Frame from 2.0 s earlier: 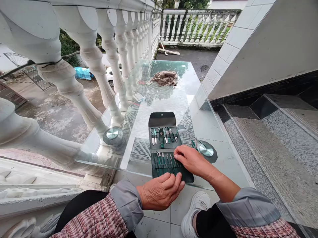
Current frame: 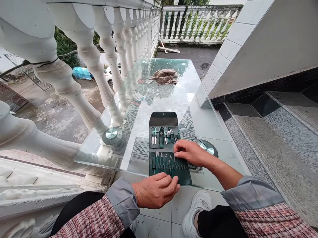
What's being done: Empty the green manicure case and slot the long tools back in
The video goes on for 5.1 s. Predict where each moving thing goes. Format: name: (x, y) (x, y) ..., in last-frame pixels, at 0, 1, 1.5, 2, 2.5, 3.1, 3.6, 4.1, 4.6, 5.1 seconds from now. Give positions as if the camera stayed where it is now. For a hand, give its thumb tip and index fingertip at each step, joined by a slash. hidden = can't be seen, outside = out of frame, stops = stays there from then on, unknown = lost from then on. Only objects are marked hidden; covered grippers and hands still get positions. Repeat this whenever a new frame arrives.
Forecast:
slim green-handled pick: (174, 159) (196, 144) hidden hidden hidden hidden hidden hidden hidden hidden
slim green tool with spoon tip: (170, 161) (170, 161) (170, 161) (168, 160) (166, 160) (184, 142) hidden hidden hidden hidden
slim green cuticle pusher: (166, 160) (166, 160) (166, 160) (166, 160) (166, 160) (166, 160) (166, 160) (172, 151) (190, 146) hidden
left hand: (171, 195)/(180, 188) (172, 195)/(180, 188) (172, 197)/(180, 187) (169, 189)/(175, 179) (168, 186)/(176, 176) (169, 188)/(177, 178) (169, 186)/(176, 175) (168, 186)/(175, 176) (169, 187)/(176, 176) (170, 189)/(176, 179)
right hand: (176, 154)/(177, 156) (196, 133)/(195, 134) (174, 151)/(172, 155) (171, 151)/(169, 154) (169, 154)/(169, 156) (187, 135)/(188, 136) (179, 145)/(179, 146) (173, 142)/(175, 146) (191, 141)/(192, 140) (171, 150)/(170, 154)

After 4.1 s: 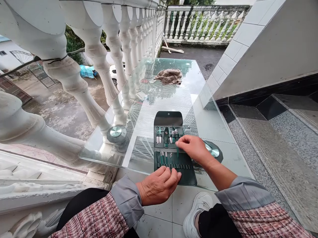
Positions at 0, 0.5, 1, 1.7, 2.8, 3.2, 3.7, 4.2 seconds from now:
slim green cuticle pusher: (177, 150) (195, 146) hidden hidden hidden hidden hidden hidden
slim green manicure probe: (171, 159) (171, 159) (171, 159) (171, 158) (195, 148) hidden hidden hidden
green-handled nail knife: (166, 158) (166, 158) (166, 158) (166, 158) (166, 158) (166, 158) (198, 143) hidden
left hand: (173, 186)/(180, 176) (173, 186)/(181, 176) (174, 188)/(181, 179) (175, 193)/(181, 182) (176, 199)/(181, 189) (176, 197)/(181, 189) (176, 197)/(181, 188) (174, 191)/(179, 183)
right hand: (178, 142)/(180, 146) (196, 141)/(197, 140) (176, 150)/(175, 153) (170, 149)/(172, 153) (196, 140)/(198, 143) (170, 150)/(172, 153) (198, 134)/(199, 138) (189, 147)/(189, 146)

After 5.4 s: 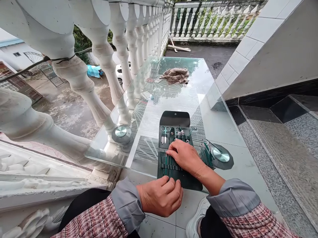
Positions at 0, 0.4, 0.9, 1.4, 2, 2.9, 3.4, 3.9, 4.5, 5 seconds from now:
dark green tweezers: (168, 160) (168, 160) (173, 153) (206, 151) hidden hidden hidden hidden hidden hidden
green-handled flat nail chisel: (165, 159) (165, 159) (165, 159) (165, 159) (165, 159) (165, 159) (165, 159) (165, 160) (182, 135) (203, 151)
right hand: (168, 150)/(171, 154) (169, 152)/(172, 155) (176, 139)/(178, 144) (205, 140)/(211, 144) (180, 148)/(179, 152) (192, 150)/(189, 153) (204, 146)/(202, 145) (168, 153)/(166, 154) (188, 131)/(188, 133) (205, 144)/(204, 146)

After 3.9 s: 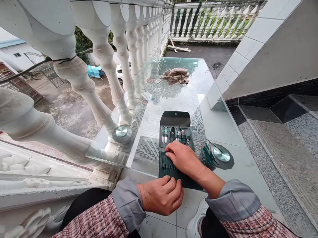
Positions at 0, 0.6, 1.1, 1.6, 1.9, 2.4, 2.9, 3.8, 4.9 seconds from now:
green-handled flat nail chisel: (165, 159) (182, 135) (203, 150) hidden hidden hidden hidden hidden hidden
long dark green manicure tool: (163, 161) (163, 161) (163, 161) (163, 160) (163, 161) (163, 150) (212, 139) hidden hidden
left hand: (179, 201)/(184, 191) (179, 202)/(184, 192) (180, 201)/(185, 191) (180, 201)/(184, 191) (180, 202)/(183, 193) (180, 203)/(183, 192) (179, 202)/(183, 192) (190, 194)/(194, 184) (200, 178)/(196, 153)
right hand: (169, 152)/(167, 153) (189, 131)/(188, 133) (206, 143)/(205, 146) (166, 150)/(169, 156) (164, 149)/(167, 155) (166, 139)/(166, 146) (215, 134)/(216, 140) (204, 135)/(207, 143) (193, 127)/(191, 124)

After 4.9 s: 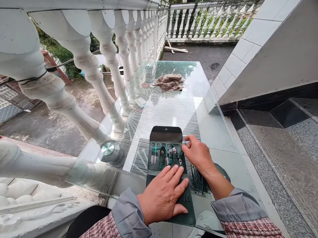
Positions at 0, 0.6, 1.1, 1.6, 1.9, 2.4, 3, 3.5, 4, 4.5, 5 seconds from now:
green cuticle nippers: (180, 155) (180, 150) (203, 137) (198, 137) stops
small nail clipper: (175, 155) (175, 155) (175, 155) (175, 155) (174, 155) (172, 155) (194, 141) (189, 143) stops
large nail clipper: (171, 157) (171, 157) (171, 157) (171, 157) (171, 157) (171, 157) (171, 157) (169, 160) (168, 157) (192, 141) (192, 143)
right hand: (185, 145)/(183, 140) (184, 141)/(184, 140) (208, 132)/(211, 131) (205, 133)/(206, 128) (170, 151)/(170, 150) (174, 152)/(173, 152) (197, 137)/(195, 136) (170, 146)/(170, 150) (170, 151)/(169, 154) (193, 133)/(193, 135) (193, 136)/(192, 136)

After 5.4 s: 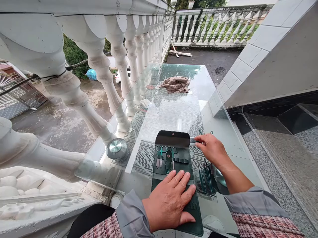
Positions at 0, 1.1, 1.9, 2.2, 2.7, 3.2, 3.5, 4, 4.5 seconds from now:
small green-handled scissors: (173, 155) (176, 150) (183, 151) (183, 151) (201, 134) (197, 142) (193, 143) stops
right hand: (196, 143)/(194, 141) (182, 145)/(179, 147) (189, 143)/(188, 145) (192, 148)/(187, 147) (211, 137)/(207, 134) (204, 137)/(197, 138) (199, 134)/(195, 132) (174, 157)/(171, 165) (172, 154)/(164, 157)

